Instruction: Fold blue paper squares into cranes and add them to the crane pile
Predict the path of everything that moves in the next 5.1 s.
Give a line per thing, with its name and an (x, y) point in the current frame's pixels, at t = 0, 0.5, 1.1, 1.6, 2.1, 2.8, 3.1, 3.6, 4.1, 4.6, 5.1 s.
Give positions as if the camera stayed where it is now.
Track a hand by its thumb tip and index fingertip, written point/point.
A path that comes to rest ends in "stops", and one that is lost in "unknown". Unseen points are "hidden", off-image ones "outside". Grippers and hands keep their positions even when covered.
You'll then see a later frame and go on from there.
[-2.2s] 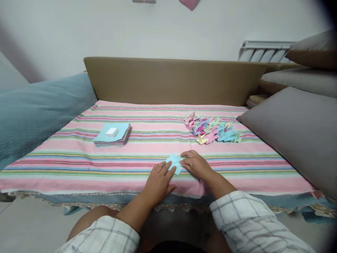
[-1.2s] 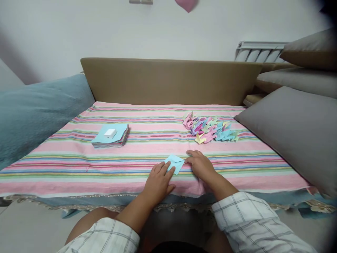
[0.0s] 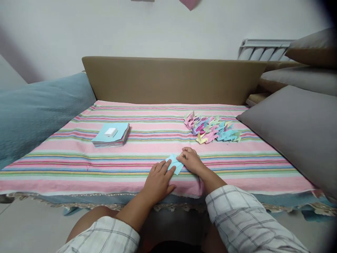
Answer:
right hand: (178, 157)/(180, 160) (179, 156)/(181, 160) (179, 157)/(181, 160) (180, 158)/(181, 160) (180, 157)/(181, 160) (181, 159)/(183, 157) (185, 152)/(184, 151) (184, 158)/(182, 151) (183, 162)/(177, 160) (185, 163)/(181, 164) (186, 164)/(181, 159)

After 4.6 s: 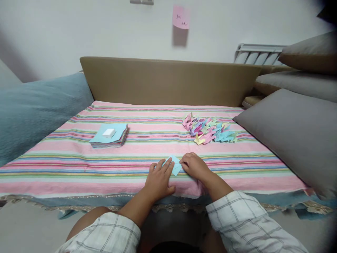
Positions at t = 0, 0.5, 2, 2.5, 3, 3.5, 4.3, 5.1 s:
light blue folded origami paper: (175, 165) (175, 166) (173, 165) (171, 165) (171, 165) (172, 165) (171, 165) (167, 166)
left hand: (174, 187)/(175, 163) (174, 187)/(175, 163) (170, 189)/(176, 169) (162, 178)/(165, 164) (161, 170)/(163, 166) (159, 164)/(161, 160) (173, 192)/(176, 172) (173, 190)/(175, 171)
right hand: (183, 164)/(180, 165) (184, 164)/(179, 160) (183, 189)/(174, 166) (182, 183)/(174, 166) (180, 178)/(174, 165) (178, 161)/(175, 161) (177, 166)/(174, 165) (175, 167)/(169, 161)

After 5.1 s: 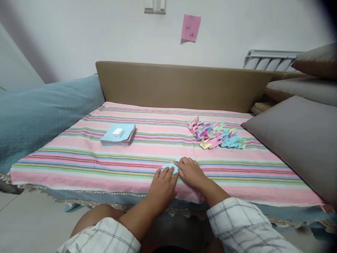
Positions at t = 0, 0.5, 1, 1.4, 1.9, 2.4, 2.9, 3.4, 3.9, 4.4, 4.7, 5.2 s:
light blue folded origami paper: (172, 167) (173, 168) (180, 167) stops
left hand: (177, 192)/(179, 173) (175, 193)/(179, 173) (175, 192)/(179, 174) (174, 192)/(178, 173) (174, 190)/(178, 172) (174, 190)/(178, 173) (174, 191)/(178, 170) (175, 189)/(178, 171) (174, 188)/(177, 172) (176, 186)/(177, 171) stops
right hand: (180, 169)/(174, 163) (180, 171)/(173, 163) (192, 162)/(186, 158) (192, 166)/(185, 165) (185, 167)/(184, 165) (184, 169)/(180, 164) (184, 169)/(179, 162) (185, 169)/(181, 167) (181, 169)/(177, 164) stops

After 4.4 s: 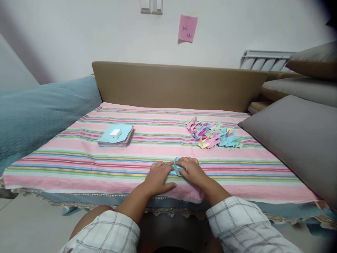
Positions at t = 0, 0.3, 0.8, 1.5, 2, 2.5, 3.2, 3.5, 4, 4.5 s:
left hand: (174, 187)/(175, 171) (174, 183)/(176, 172) (174, 185)/(175, 173) (175, 177)/(171, 173) (176, 175)/(170, 173) (172, 170)/(171, 172) (166, 175)/(170, 174) (166, 176)/(171, 176) (172, 171)/(170, 175) (171, 167)/(166, 172)
right hand: (178, 170)/(174, 164) (178, 170)/(174, 164) (181, 170)/(175, 165) (180, 167)/(178, 162) (177, 170)/(176, 163) (175, 170)/(176, 164) (175, 175)/(174, 175) (174, 175)/(173, 175) (174, 174)/(172, 168) (172, 176)/(170, 169)

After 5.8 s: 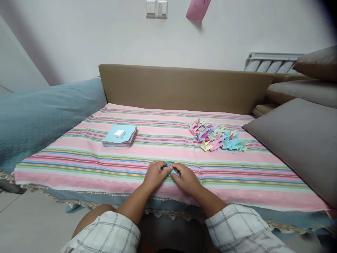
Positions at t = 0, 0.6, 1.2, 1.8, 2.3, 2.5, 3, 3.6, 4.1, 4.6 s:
light blue folded origami paper: (171, 168) (171, 170) (170, 169) (173, 169) (173, 169) (174, 169) (176, 170) stops
left hand: (171, 167)/(168, 170) (171, 166)/(165, 174) (169, 166)/(164, 171) (167, 166)/(165, 164) (167, 166)/(168, 163) (167, 170)/(173, 170) (173, 172)/(174, 171) stops
right hand: (173, 174)/(169, 167) (172, 174)/(167, 171) (173, 172)/(171, 168) (179, 167)/(178, 162) (179, 167)/(176, 165) (180, 168)/(177, 163) (178, 175)/(179, 178) (180, 177)/(181, 180) (183, 179)/(183, 180) (184, 176)/(186, 180)

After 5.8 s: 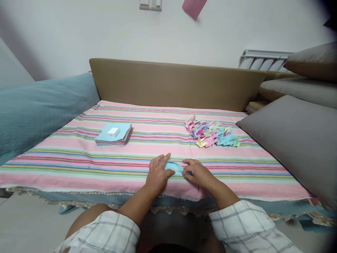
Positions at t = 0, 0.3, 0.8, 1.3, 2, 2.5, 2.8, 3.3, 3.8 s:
left hand: (171, 172)/(173, 173) (171, 172)/(173, 173) (171, 172)/(173, 173) (168, 167)/(167, 166) (168, 168)/(171, 164) stops
right hand: (186, 176)/(184, 177) (186, 175)/(182, 175) (185, 175)/(180, 176) (178, 172)/(179, 165) (175, 164)/(173, 161) (171, 158)/(171, 157) (170, 157)/(170, 156) (167, 157)/(165, 150) (166, 158)/(165, 155)

